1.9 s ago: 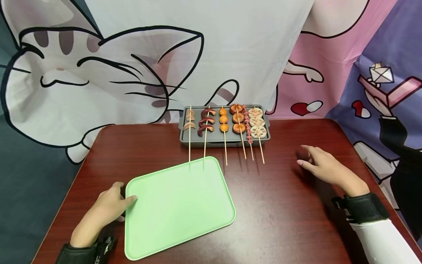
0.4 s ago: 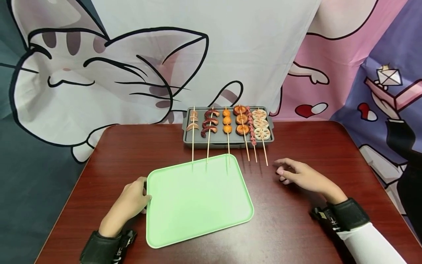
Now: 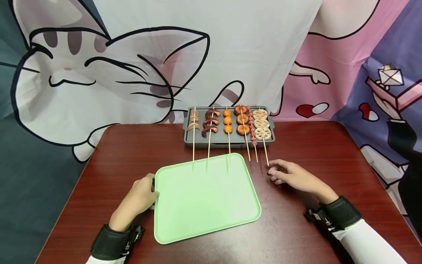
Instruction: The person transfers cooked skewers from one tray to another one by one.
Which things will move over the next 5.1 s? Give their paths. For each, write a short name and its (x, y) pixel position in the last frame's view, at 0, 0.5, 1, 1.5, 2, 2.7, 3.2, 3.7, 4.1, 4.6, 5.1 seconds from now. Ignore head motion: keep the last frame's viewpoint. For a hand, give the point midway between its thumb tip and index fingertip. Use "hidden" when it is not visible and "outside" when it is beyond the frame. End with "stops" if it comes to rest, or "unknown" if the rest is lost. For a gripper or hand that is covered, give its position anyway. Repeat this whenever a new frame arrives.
light green tray: (206, 197) (212, 194) (216, 194) (219, 193) (223, 192) (229, 189) stops
left hand: (152, 184) (159, 182) (164, 180) (167, 178) (172, 175) (180, 169) (181, 166) (181, 170) stops
right hand: (263, 169) (257, 170) (254, 172) (256, 176) (261, 176) (267, 177) (267, 176) (267, 175) (266, 174) (268, 158) (260, 155)

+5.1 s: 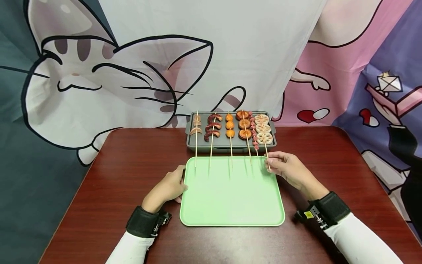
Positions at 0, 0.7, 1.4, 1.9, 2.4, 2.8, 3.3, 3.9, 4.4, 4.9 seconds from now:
lotus root skewer: (264, 138) (265, 138) (264, 138) (266, 138) (268, 142) (271, 151) (271, 158) (274, 170) (274, 179) (273, 186)
right hand: (262, 159) (259, 159) (260, 160) (261, 161) (264, 170) (266, 179) (268, 188) (272, 201) (273, 211) (273, 219)

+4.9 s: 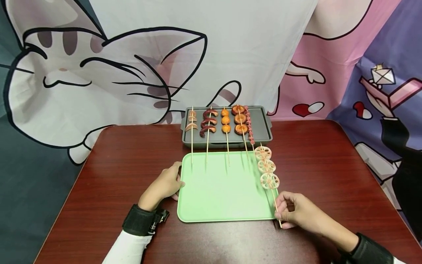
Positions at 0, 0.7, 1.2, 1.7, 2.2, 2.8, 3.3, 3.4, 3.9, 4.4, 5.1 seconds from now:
lotus root skewer: (270, 181) (267, 190) stops
right hand: (270, 214) (269, 222) (272, 221) (275, 205) (274, 174) (261, 154) (250, 151) (249, 151) (248, 151) (248, 151) (251, 160)

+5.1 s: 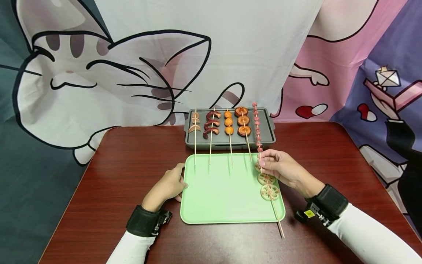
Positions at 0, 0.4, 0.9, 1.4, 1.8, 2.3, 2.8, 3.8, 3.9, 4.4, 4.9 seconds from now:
small red meat piece skewer: (258, 135) (261, 140) (263, 147) (265, 158) (265, 168) (264, 180) (263, 187) (259, 192) stops
right hand: (254, 161) (256, 168) (259, 178) (261, 192) (262, 201) (262, 213) (264, 220) (260, 225) stops

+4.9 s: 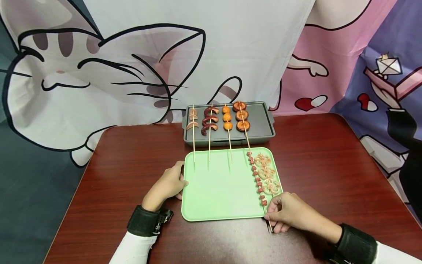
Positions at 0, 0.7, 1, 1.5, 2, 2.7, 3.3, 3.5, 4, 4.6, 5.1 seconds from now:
right hand: (261, 219) (262, 214) (267, 196) (267, 166) (253, 149) (244, 146) (241, 146) (240, 146) (240, 147) (242, 152) (245, 157)

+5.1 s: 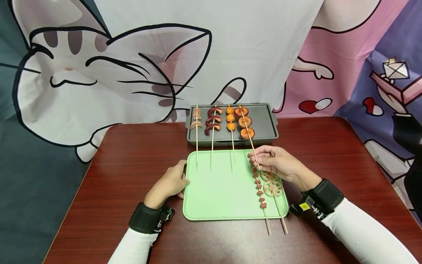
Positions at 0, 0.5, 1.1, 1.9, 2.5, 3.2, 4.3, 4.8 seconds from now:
mushroom skewer: (247, 133) (248, 140) (252, 146) (252, 155) (255, 167) (254, 179) (249, 182) (248, 184)
right hand: (247, 157) (249, 167) (253, 174) (252, 186) (254, 200) (255, 212) (251, 213) (250, 216)

